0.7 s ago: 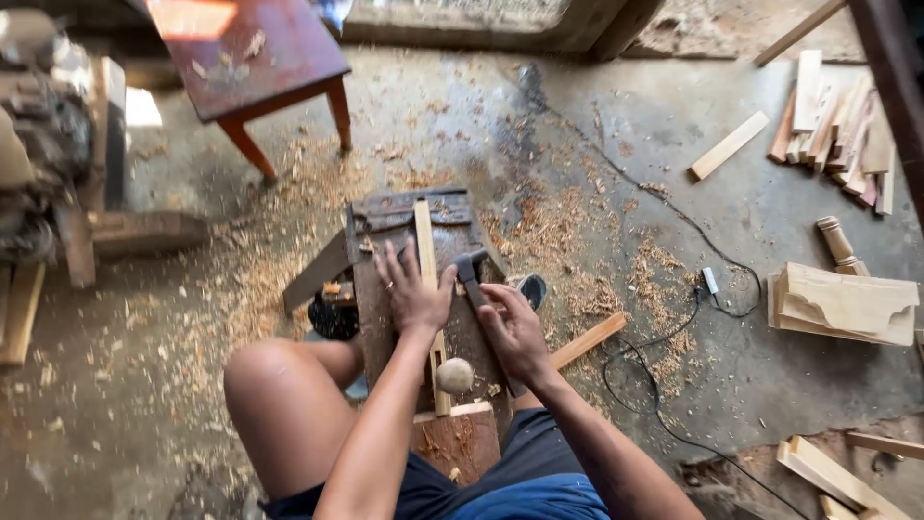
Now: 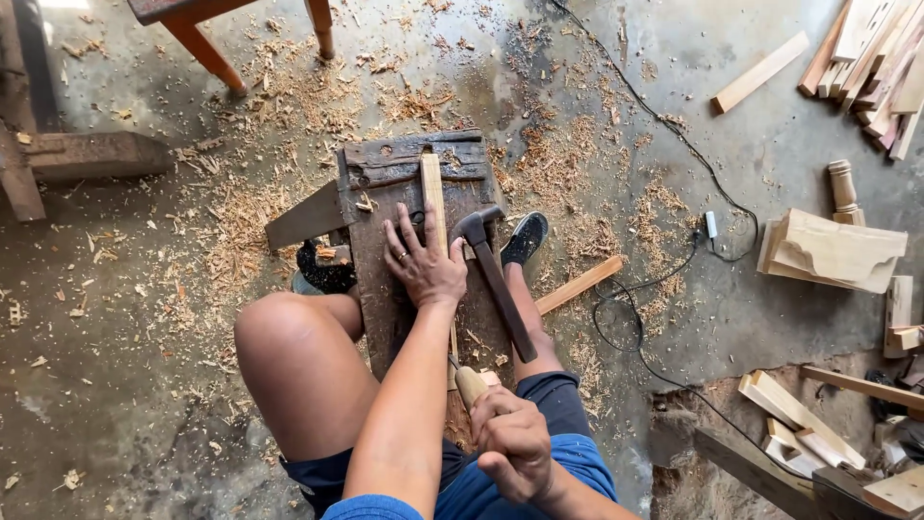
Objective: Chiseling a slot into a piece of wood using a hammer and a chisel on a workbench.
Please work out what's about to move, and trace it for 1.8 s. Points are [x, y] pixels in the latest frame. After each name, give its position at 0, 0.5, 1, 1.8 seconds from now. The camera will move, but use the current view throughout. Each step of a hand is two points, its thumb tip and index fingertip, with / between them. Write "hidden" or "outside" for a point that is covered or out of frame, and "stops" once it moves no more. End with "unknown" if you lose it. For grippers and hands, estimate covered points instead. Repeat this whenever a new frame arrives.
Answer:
chisel with pale wooden handle: [471, 386] [469, 385] [470, 416] [525, 399]
left hand: [459, 240]/[425, 201] [455, 240]/[437, 200] [458, 240]/[436, 198] [480, 262]/[455, 213]
right hand: [478, 460]/[492, 460] [474, 461]/[497, 461] [447, 453]/[480, 409] [516, 415]/[515, 417]

